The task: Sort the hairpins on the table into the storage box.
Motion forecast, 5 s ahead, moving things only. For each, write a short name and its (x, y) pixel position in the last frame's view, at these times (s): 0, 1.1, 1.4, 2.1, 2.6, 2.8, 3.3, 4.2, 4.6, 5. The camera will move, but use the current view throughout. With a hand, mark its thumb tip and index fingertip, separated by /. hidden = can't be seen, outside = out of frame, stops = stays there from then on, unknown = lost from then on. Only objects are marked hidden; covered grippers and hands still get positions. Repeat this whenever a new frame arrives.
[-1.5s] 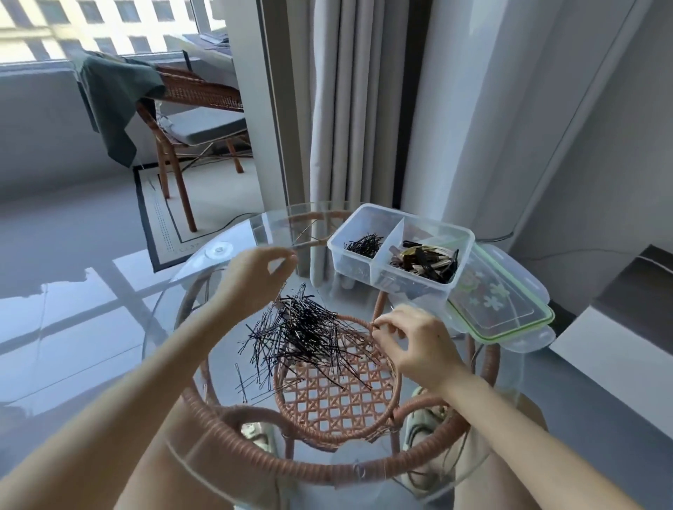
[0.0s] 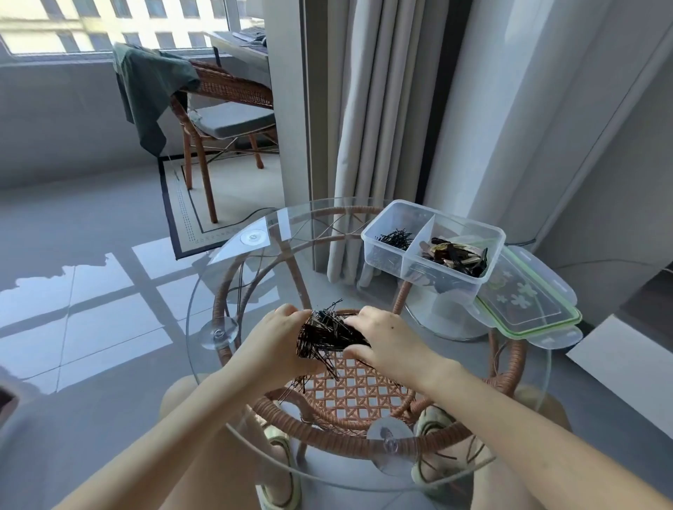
bunch of black hairpins: (328, 333) (343, 337) (346, 338) (336, 338) (325, 326) (327, 325) (332, 328) (338, 332) (339, 326) (345, 343)
left hand: (327, 362)/(318, 304) (333, 338)/(323, 298) (334, 343)/(323, 304) (304, 412)/(321, 312) (322, 341)/(323, 301) (311, 331)/(311, 281) (306, 317)/(300, 277) (316, 281)/(306, 242) (362, 236)/(352, 197) (389, 227)/(392, 207)
right hand: (341, 344)/(344, 323) (403, 218)/(402, 217) (400, 222)/(402, 219) (391, 393)/(372, 311) (336, 332)/(332, 312) (346, 327)/(340, 318) (380, 296)/(373, 286) (389, 217)/(396, 221) (413, 294)/(412, 307) (415, 307)/(415, 324)

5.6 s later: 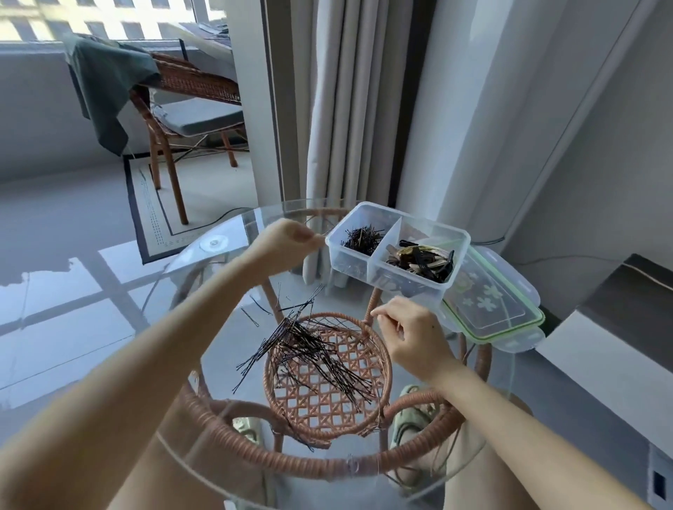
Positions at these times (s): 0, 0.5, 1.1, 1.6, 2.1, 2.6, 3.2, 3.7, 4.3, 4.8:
bunch of black hairpins: (305, 347) (296, 346) (329, 385) (289, 377) (299, 378) (295, 356) (303, 365) (310, 366) (318, 367) (311, 366)
left hand: (323, 239)/(319, 250) (272, 280)/(272, 274) (319, 356)/(340, 353) (271, 424)/(268, 360) (266, 395)/(257, 331) (281, 362)/(285, 326) (294, 374)/(308, 333) unknown
right hand: (381, 316)/(371, 318) (291, 301)/(290, 285) (338, 437)/(352, 335) (281, 390)/(298, 336) (303, 420)/(336, 356) (300, 358)/(309, 364) (348, 245)/(349, 251) unknown

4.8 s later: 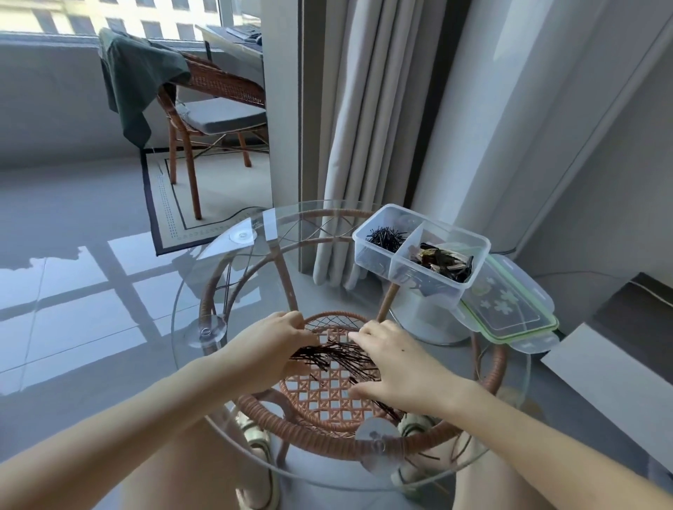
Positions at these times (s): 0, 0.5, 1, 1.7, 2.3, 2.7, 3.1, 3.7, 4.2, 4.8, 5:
bunch of black hairpins: (334, 355) (332, 343) (326, 350) (376, 226) (360, 371) (360, 371) (361, 373) (347, 355) (339, 351) (348, 337) (354, 346)
left hand: (317, 363)/(329, 338) (312, 340)/(307, 342) (308, 321)/(307, 323) (375, 219)/(371, 216) (359, 231)/(354, 240) (297, 338)/(297, 340) (308, 370)/(308, 353) (332, 373)/(332, 366) (299, 335)/(354, 313) (321, 342)/(332, 315) (329, 347)/(340, 319)
right hand: (341, 383)/(345, 327) (348, 340)/(354, 344) (386, 256)/(389, 262) (423, 242)/(425, 263) (401, 308)/(409, 308) (398, 325)/(397, 331) (377, 369)/(400, 366) (357, 357)/(369, 362) (316, 373)/(358, 337) (356, 331)/(361, 338) (370, 317)/(370, 332)

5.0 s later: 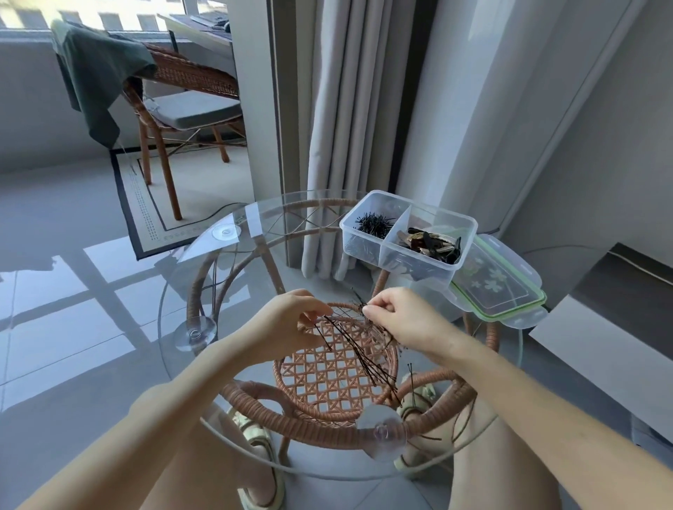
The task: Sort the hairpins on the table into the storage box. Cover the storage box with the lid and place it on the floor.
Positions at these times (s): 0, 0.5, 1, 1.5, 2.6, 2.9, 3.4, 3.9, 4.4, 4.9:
bunch of black hairpins: (349, 336) (359, 355) (366, 365) (357, 353) (373, 220) (376, 224) stops
clear two-compartment storage box: (407, 239) (407, 239) (407, 239) (407, 239) (407, 239) (407, 239) (407, 239) (407, 239) (408, 239) (350, 311)
left hand: (323, 339)/(333, 310) (352, 340)/(365, 328) (351, 337)/(352, 335) (339, 331)/(339, 331) (365, 209)/(362, 221) (356, 365)/(374, 338) (339, 373)/(347, 362) (353, 222)/(349, 233) (364, 222)/(368, 224) (285, 268)/(314, 247)
right hand: (363, 306)/(364, 321) (381, 206)/(378, 207) (357, 355)/(392, 345) (380, 356)/(378, 348) (407, 230)/(406, 246) (407, 401)/(418, 378) (408, 335)/(416, 345) (396, 204)/(398, 215) (462, 246)/(468, 229) (443, 290)/(464, 278)

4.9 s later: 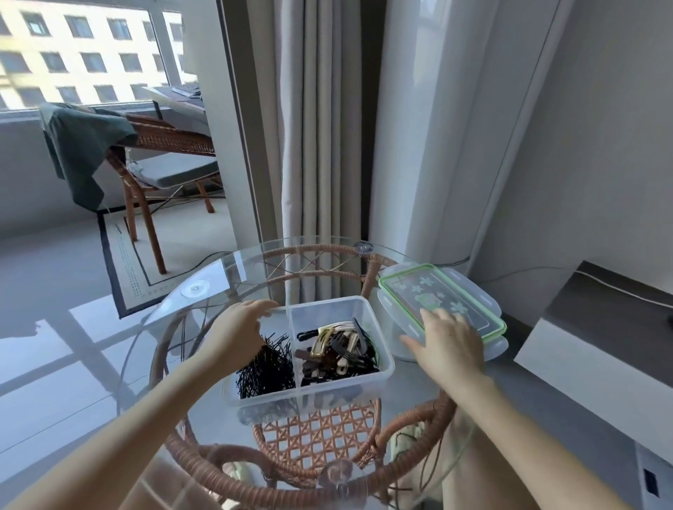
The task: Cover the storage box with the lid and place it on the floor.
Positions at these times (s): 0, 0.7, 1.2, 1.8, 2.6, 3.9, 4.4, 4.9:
clear two-compartment storage box: (310, 360) (309, 370) (309, 370) (309, 370) (309, 370) (290, 382) (294, 379) (282, 376)
clear lid with green rim and flower print: (440, 307) (363, 269) (310, 348) (315, 346) (309, 346) (292, 365) (295, 363) (283, 357)
left hand: (246, 321)/(276, 297) (219, 247)/(251, 259) (232, 337)/(229, 346) (235, 335)/(234, 341) (224, 327)/(204, 328) (249, 364)/(201, 409) (241, 359)/(223, 408) (229, 326)/(221, 367)
right hand: (402, 329)/(423, 314) (436, 208)/(423, 228) (338, 285)/(360, 296) (344, 284)/(365, 291) (368, 323)/(388, 316) (326, 340)/(355, 343) (329, 330)/(367, 357) (321, 347)/(335, 407)

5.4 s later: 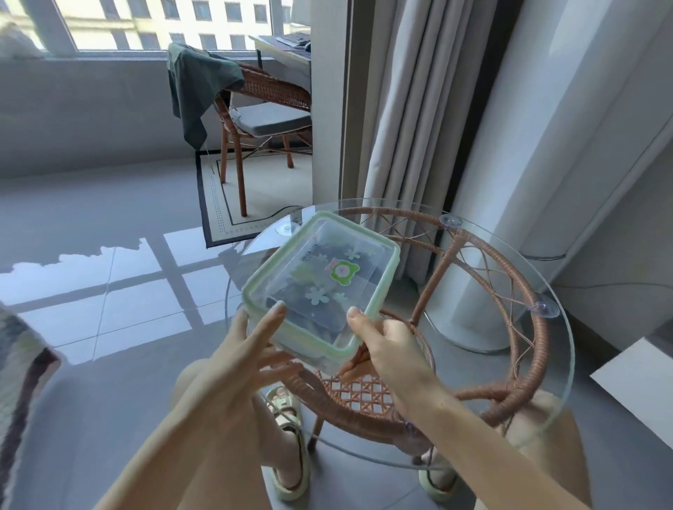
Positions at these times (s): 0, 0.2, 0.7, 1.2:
clear two-compartment storage box: (321, 292) (269, 269) (135, 295) (280, 337)
clear lid with green rim and flower print: (321, 281) (269, 261) (133, 287) (279, 331)
left hand: (289, 311)/(283, 301) (236, 291)/(204, 286) (87, 315)/(86, 314) (236, 327)/(234, 332)
right hand: (347, 307)/(340, 337) (290, 289)/(289, 320) (397, 276)/(403, 262) (397, 277)/(404, 263)

